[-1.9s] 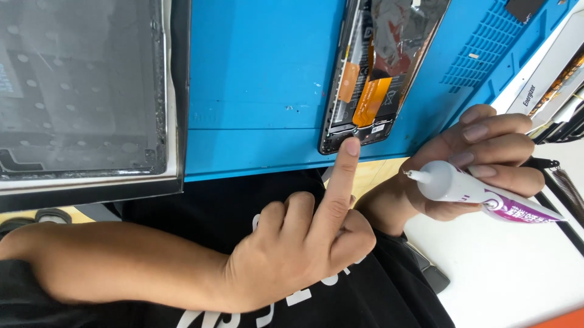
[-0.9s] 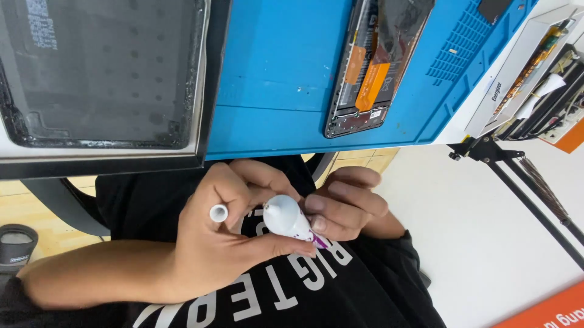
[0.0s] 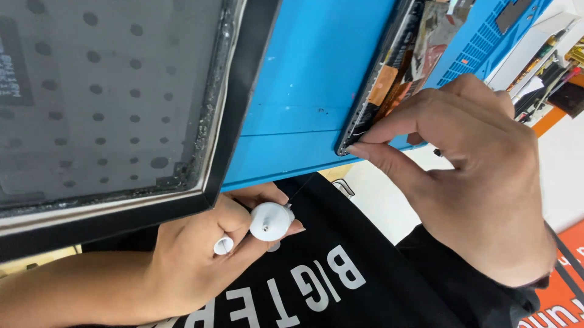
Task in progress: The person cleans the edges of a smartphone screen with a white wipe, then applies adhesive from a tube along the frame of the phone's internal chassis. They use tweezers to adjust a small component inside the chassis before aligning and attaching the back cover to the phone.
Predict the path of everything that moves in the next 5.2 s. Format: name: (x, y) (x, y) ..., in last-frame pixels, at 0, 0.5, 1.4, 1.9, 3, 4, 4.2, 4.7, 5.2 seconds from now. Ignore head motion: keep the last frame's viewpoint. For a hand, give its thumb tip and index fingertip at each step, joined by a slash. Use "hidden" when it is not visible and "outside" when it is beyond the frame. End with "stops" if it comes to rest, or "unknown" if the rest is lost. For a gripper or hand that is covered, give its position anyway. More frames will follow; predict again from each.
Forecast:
white and purple glue tube: (272, 223) (273, 225) outside outside outside outside outside outside outside
small white tube cap: (224, 245) (226, 245) outside outside outside (568, 232) (564, 220) (553, 194) (543, 171)
left hand: (280, 232)/(233, 238) (278, 235)/(241, 240) outside outside outside outside/(551, 214) (552, 247)/(519, 253) (518, 200)/(522, 235) (530, 164)/(545, 175)
right hand: (354, 152)/(375, 145) (356, 149)/(372, 142) (412, 248)/outside (583, 238)/outside outside outside outside outside outside

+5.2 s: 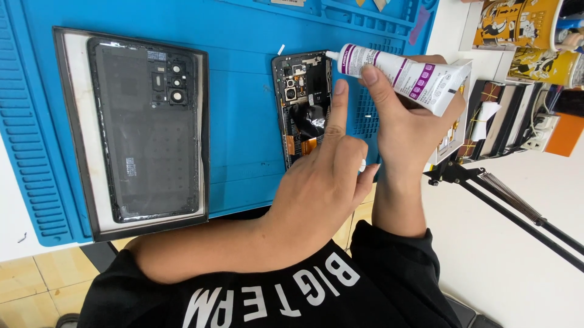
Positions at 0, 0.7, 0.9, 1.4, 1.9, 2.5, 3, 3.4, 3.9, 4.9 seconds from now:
white and purple glue tube: (400, 75) (399, 73) (398, 72) (392, 72) (384, 72) (372, 72) (363, 73) (355, 75) (352, 81) (349, 95)
small white tube cap: (362, 166) (366, 156) (365, 154) (362, 157) (356, 159) (351, 162) (346, 164) (340, 168) (336, 174) (334, 188)
left hand: (368, 164)/(347, 166) (367, 155)/(350, 158) (364, 153)/(349, 157) (363, 155)/(344, 161) (355, 156)/(339, 164) (348, 156)/(331, 167) (343, 160)/(326, 171) (338, 163)/(318, 175) (333, 167)/(314, 181) (333, 181)/(315, 195)
right hand: (373, 66)/(406, 70) (367, 61)/(393, 68) (365, 60)/(391, 66) (360, 59)/(385, 68) (351, 59)/(379, 69) (340, 58)/(368, 68) (333, 60)/(358, 69) (323, 61)/(346, 70) (317, 68)/(343, 78) (314, 85)/(337, 87)

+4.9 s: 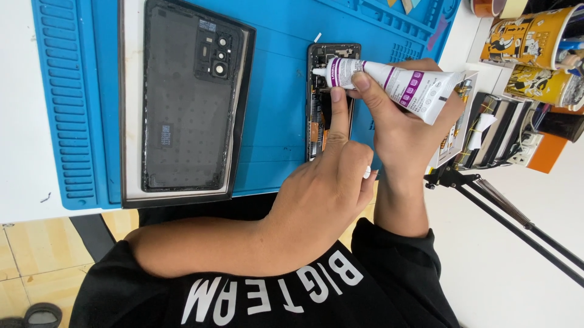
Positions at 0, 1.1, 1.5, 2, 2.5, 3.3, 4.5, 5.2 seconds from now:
white and purple glue tube: (391, 83) (388, 93) (387, 96) (387, 104) (385, 110) (388, 105) (384, 116) (388, 126)
small white tube cap: (367, 172) (365, 181) (364, 186) (365, 194) (363, 199) (364, 192) (361, 204) (361, 216)
left hand: (364, 167)/(349, 177) (362, 172)/(345, 186) (360, 177)/(345, 190) (362, 184)/(345, 196) (360, 189)/(344, 201) (356, 184)/(344, 196) (354, 196)/(343, 206) (349, 205)/(343, 217)
right hand: (357, 71)/(379, 75) (358, 81)/(378, 83) (359, 85)/(377, 88) (358, 94)/(379, 101) (357, 100)/(373, 103) (360, 93)/(381, 98) (357, 107)/(378, 109) (360, 117)/(382, 119)

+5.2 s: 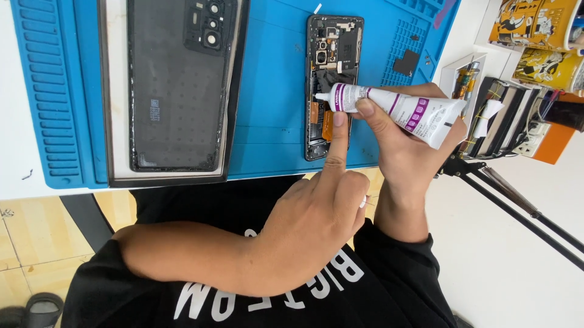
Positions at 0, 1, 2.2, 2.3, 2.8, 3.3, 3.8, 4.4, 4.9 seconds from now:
white and purple glue tube: (392, 108) (385, 118) (381, 132) (380, 134) (378, 138) (377, 142) (378, 146) (376, 148) (376, 151)
small white tube cap: (363, 201) (361, 209) (358, 222) (359, 224) (360, 228) (360, 231) hidden hidden hidden
left hand: (351, 191)/(344, 202) (346, 198)/(339, 210) (345, 208)/(338, 222) (346, 209)/(339, 222) (345, 210)/(339, 227) (349, 213)/(338, 229) (342, 216)/(340, 232) (336, 220)/(337, 235) (345, 224)/(336, 235)
right hand: (363, 97)/(386, 100) (356, 109)/(376, 107) (352, 124)/(372, 121) (352, 125)/(371, 121) (352, 132)/(373, 127) (350, 136)/(370, 130) (351, 138)/(370, 132) (349, 141)/(370, 136) (349, 145)/(368, 141)

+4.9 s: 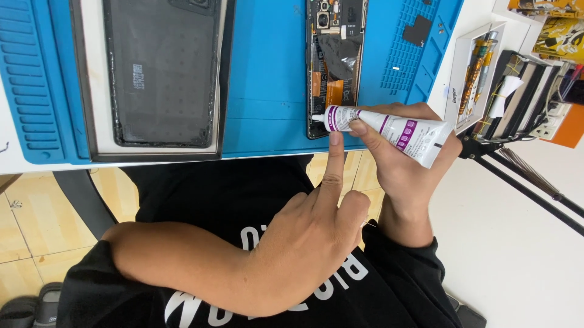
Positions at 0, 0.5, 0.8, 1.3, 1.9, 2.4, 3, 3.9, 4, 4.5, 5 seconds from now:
white and purple glue tube: (384, 128) (383, 131) (381, 134) (379, 139) (380, 143) (577, 220) (513, 217) (510, 228) stops
small white tube cap: hidden hidden hidden hidden hidden (368, 265) (559, 304) (554, 314) (552, 312) (550, 311) (551, 306)
left hand: (351, 206)/(341, 217) (350, 212)/(341, 219) (352, 212)/(340, 222) (346, 214)/(338, 224) (348, 222)/(341, 231) (377, 279)/(362, 256) (548, 297)/outside (540, 306)/(578, 315) (536, 304)/(577, 316) (537, 303)/(574, 312) (537, 297)/(580, 305)
right hand: (354, 122)/(376, 116) (353, 126)/(373, 120) (352, 130)/(371, 126) (350, 134)/(372, 128) (353, 138)/(374, 133) (575, 226)/outside (519, 215)/(510, 213) (517, 225)/(508, 224) (517, 226)/(509, 225) (508, 221)/(504, 220) (514, 224)/(501, 221)

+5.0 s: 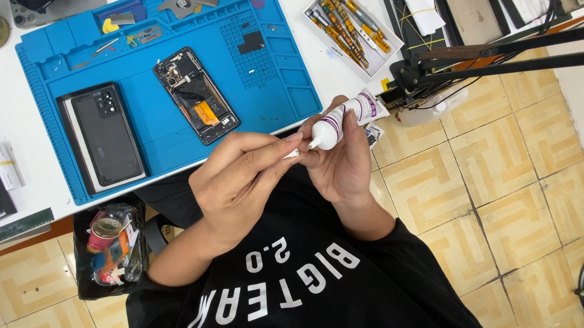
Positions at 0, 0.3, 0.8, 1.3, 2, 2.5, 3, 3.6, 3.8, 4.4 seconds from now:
white and purple glue tube: (347, 118) (369, 129) (340, 121) (329, 115) (294, 133) hidden hidden hidden hidden hidden
small white tube cap: (292, 153) (288, 142) (282, 145) (278, 155) (274, 167) hidden hidden hidden hidden hidden
left hand: (299, 155)/(291, 136) (290, 146)/(288, 127) (279, 149)/(281, 131) (288, 152)/(301, 141) (278, 179)/(258, 152) (130, 287)/(177, 275) (215, 198)/(205, 199) (183, 141)/(177, 137) (194, 155)/(189, 153) (181, 156)/(174, 156)
right hand: (350, 114)/(331, 118) (358, 126)/(357, 117) (332, 120)/(332, 103) (330, 121)/(305, 112) (296, 129)/(276, 146) unknown

